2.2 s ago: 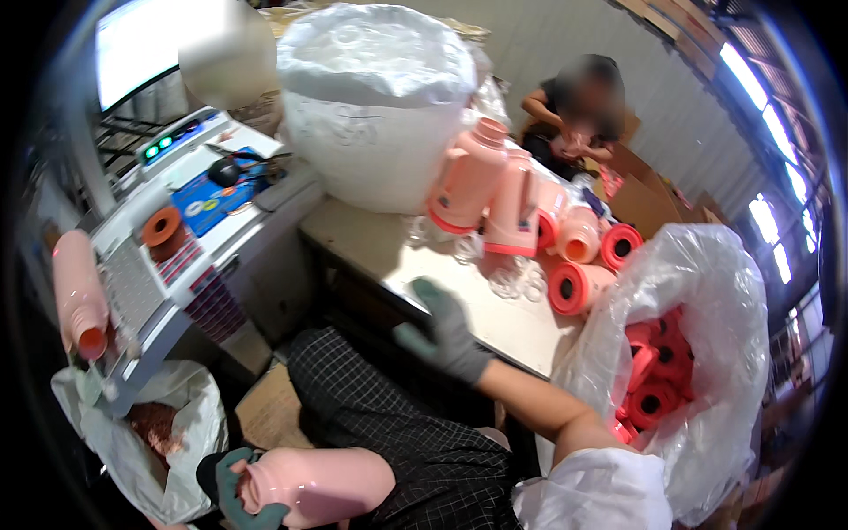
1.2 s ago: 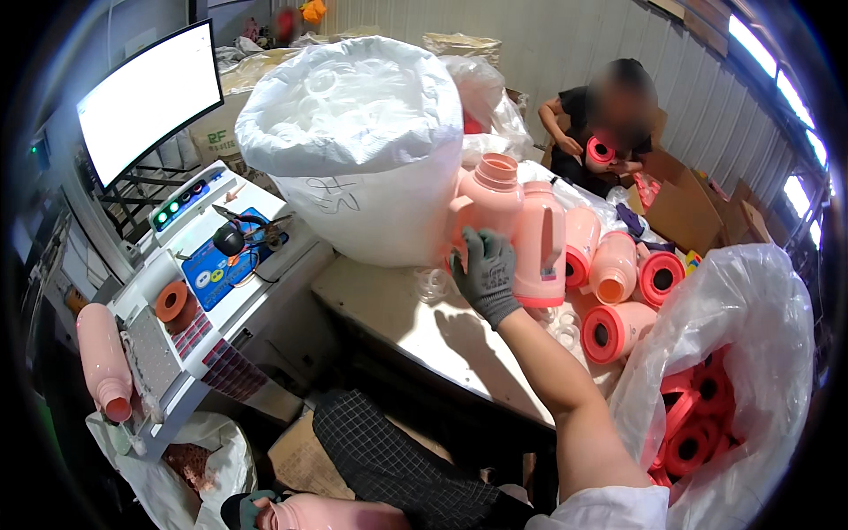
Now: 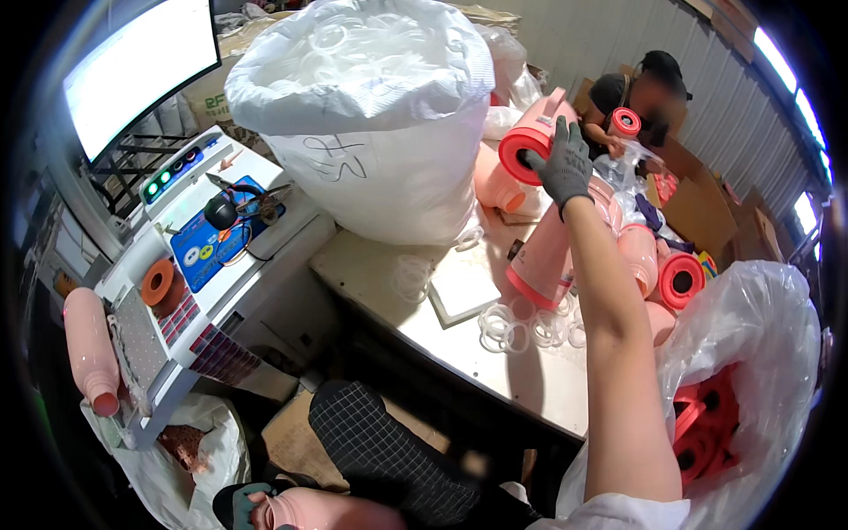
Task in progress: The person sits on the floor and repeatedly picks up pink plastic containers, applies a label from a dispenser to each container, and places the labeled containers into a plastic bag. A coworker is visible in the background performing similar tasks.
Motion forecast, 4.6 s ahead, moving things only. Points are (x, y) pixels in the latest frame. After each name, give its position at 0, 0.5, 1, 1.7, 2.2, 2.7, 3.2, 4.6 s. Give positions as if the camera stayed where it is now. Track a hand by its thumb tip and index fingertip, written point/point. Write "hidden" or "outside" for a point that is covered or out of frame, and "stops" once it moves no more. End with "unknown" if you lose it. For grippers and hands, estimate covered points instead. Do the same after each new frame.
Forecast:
pink plastic jug: (329, 514) (328, 511) (332, 519) (338, 514) (321, 516) (328, 470) (301, 503) (619, 193)
pink jug with red base: (538, 135) (552, 199) stops
pink jug with red base: (547, 256) (575, 227) (535, 157) stops
red screw-on base: hidden hidden hidden hidden hidden (661, 350) (331, 469) (604, 210)
small white box: (462, 288) (462, 288) (447, 296) (539, 236) stops
left hand: (293, 528)/(259, 492) (289, 522)/(257, 485) (299, 527)/(264, 491) outside/(257, 490) (255, 503)/(240, 476) (259, 500)/(248, 483) (286, 517)/(276, 507) (316, 519)/(285, 495)
right hand: (534, 155)/(556, 120) (543, 272)/(547, 232) (456, 273)/(462, 239) (482, 270)/(503, 241) (703, 376)/(722, 377) (634, 377)/(650, 346) (360, 524)/(327, 464) (612, 211)/(590, 202)

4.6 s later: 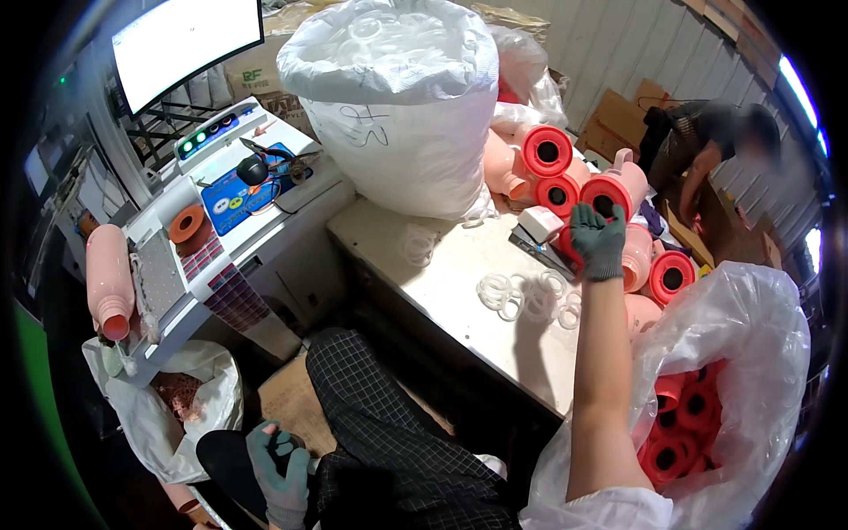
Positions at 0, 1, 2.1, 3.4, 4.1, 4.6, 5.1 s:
pink plastic jug: (620, 187) hidden (568, 201) stops
pink plastic jug: outside outside (289, 437) (335, 464) (323, 457) (345, 464) (340, 466)
red screw-on base: (604, 201) hidden (554, 217) stops
left hand: (299, 455)/(273, 427) (253, 463)/(227, 456) (274, 499)/(236, 487) (363, 479)/(320, 435) (325, 464)/(292, 437) (347, 475)/(298, 445) (335, 479)/(283, 454)

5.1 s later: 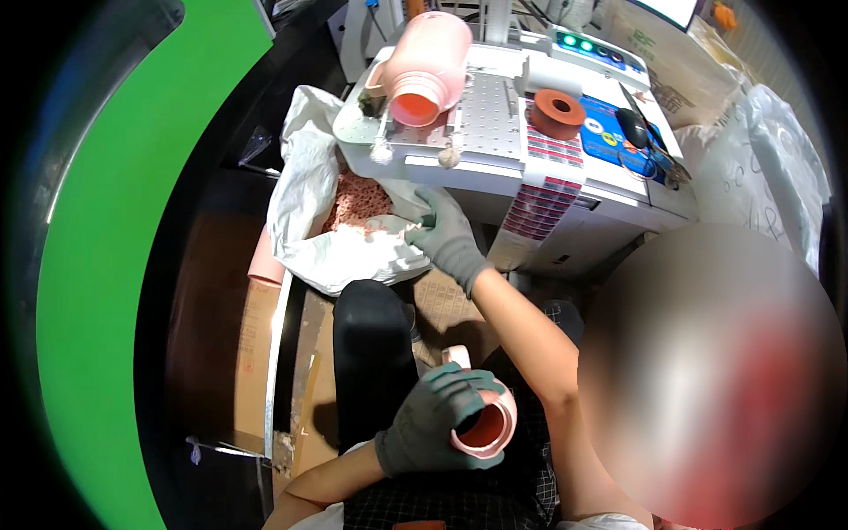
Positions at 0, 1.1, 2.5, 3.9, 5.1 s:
pink plastic jug: (470, 413) (475, 405) (528, 406) (517, 417) (605, 363)
left hand: (500, 447)/(496, 396) (501, 446)/(500, 397) (508, 428)/(507, 400) (492, 398)/(513, 383) (523, 211)/(504, 178)
right hand: (406, 228)/(420, 194) (414, 209)/(420, 189) (505, 434)/(524, 408) (473, 430)/(491, 417) (578, 440)/(636, 416)

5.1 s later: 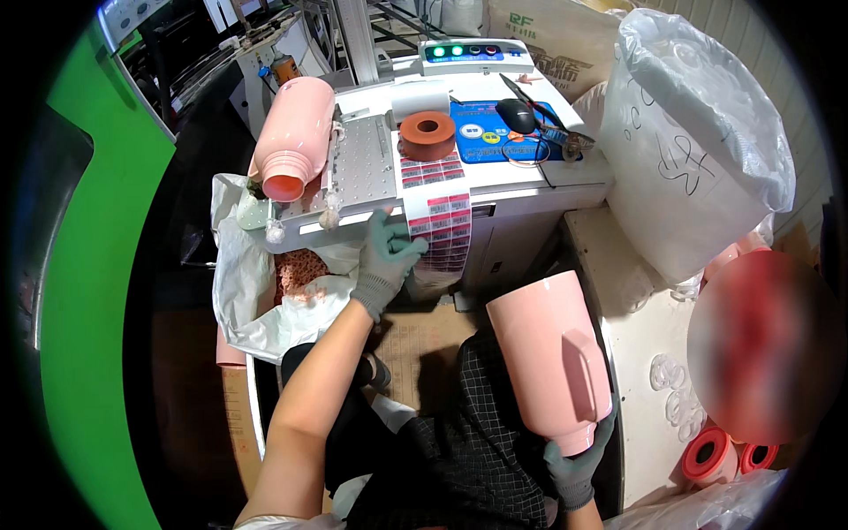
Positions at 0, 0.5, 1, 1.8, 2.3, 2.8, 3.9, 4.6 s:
pink plastic jug: (294, 134) (294, 134) (294, 134) (271, 141) (359, 450) (359, 469) (442, 462) (406, 399)
pink plastic jug: (551, 360) (539, 363) (527, 374) (513, 257) (284, 133) (338, 109) (293, 135) (293, 135)
red screw-on base: hidden hidden hidden hidden hidden hidden outside (663, 435)
small red and grey label: hidden (414, 230) (492, 348) (501, 185) hidden hidden hidden hidden
left hand: (422, 241)/(398, 215) (410, 236)/(405, 225) (473, 349)/(479, 341) (292, 218)/(290, 203) (391, 424)/(380, 415) (396, 455)/(380, 410) (388, 402)/(387, 356) (307, 352)/(319, 342)
right hand: (547, 443)/(608, 400) (529, 449)/(596, 402) (514, 448)/(581, 416) (534, 362)/(602, 302) (324, 197)/(290, 158) (297, 191)/(278, 163) outside (697, 443)/(706, 418)

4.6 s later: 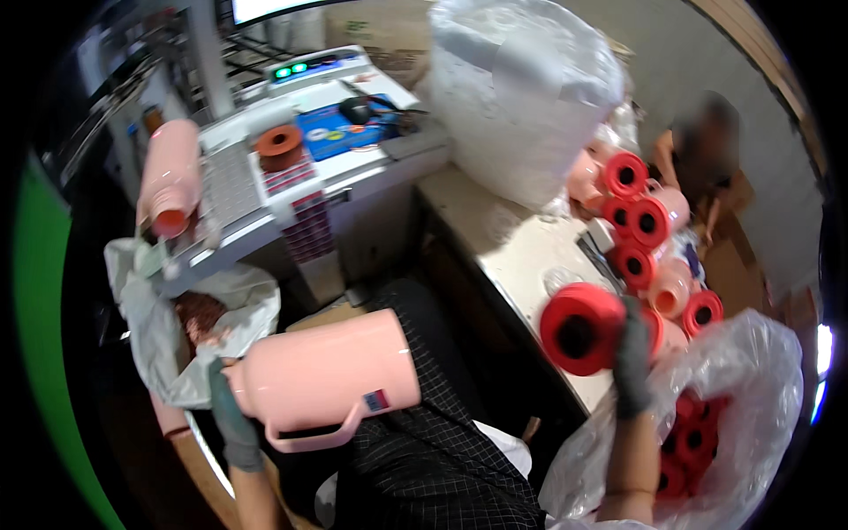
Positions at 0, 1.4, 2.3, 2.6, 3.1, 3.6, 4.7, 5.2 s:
pink plastic jug: (325, 375) (680, 213) (662, 216) stops
pink plastic jug: (170, 415) (170, 415) (170, 415) (170, 415) (170, 415) (169, 413) (364, 408) (345, 418)
red screw-on base: (582, 329) (646, 268) (648, 221) stops
pink plastic scrap: hidden hidden hidden hidden hidden hidden (423, 404) (356, 352)
left hand: (230, 374)/(237, 362) (337, 402)/(302, 349) (497, 282)/(498, 243) (391, 362)/(367, 337) (180, 409)/(171, 419) (181, 409)/(179, 421) (435, 422)/(420, 359) (440, 428)/(431, 376)
right hand: (616, 319)/(615, 297) (648, 262)/(660, 250) (500, 302)/(502, 273) (461, 361)/(458, 343) (443, 318)/(443, 291) (412, 334)/(425, 299) (451, 411)/(434, 389) (427, 415)/(432, 412)

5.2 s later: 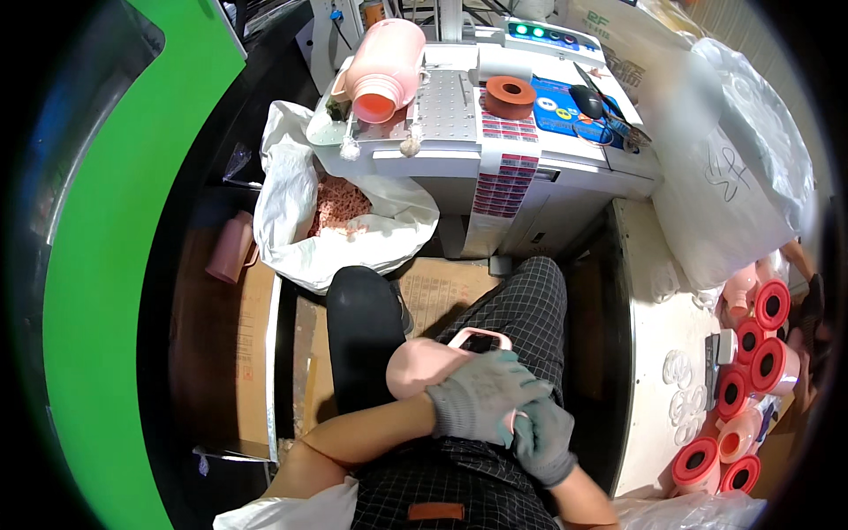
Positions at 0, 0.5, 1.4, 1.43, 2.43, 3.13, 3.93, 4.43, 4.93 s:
pink plastic jug: (444, 375) (438, 391) (504, 379) (503, 378) (490, 356) (477, 368) (572, 358) (594, 327) (581, 330)
translucent white ring: hidden hidden (675, 369) (672, 368) (498, 340) hidden hidden hidden hidden
pink plastic scrap: (506, 325) (480, 239) hidden hidden hidden hidden hidden hidden hidden
left hand: (515, 433)/(542, 384) (486, 436)/(490, 384) (493, 396)/(513, 340) (492, 395)/(513, 339) (484, 393)/(493, 360) (475, 354)/(479, 335) (517, 294)/(516, 262) (485, 195)/(473, 175) (476, 203)/(471, 194)
right hand: (515, 416)/(520, 416) (496, 270)/(516, 225) (671, 367)/(673, 376) (673, 370)/(674, 378) (472, 405)/(492, 375) (464, 392)/(483, 369) (634, 411)/(618, 384) (574, 413)/(633, 382) (549, 416)/(615, 385)

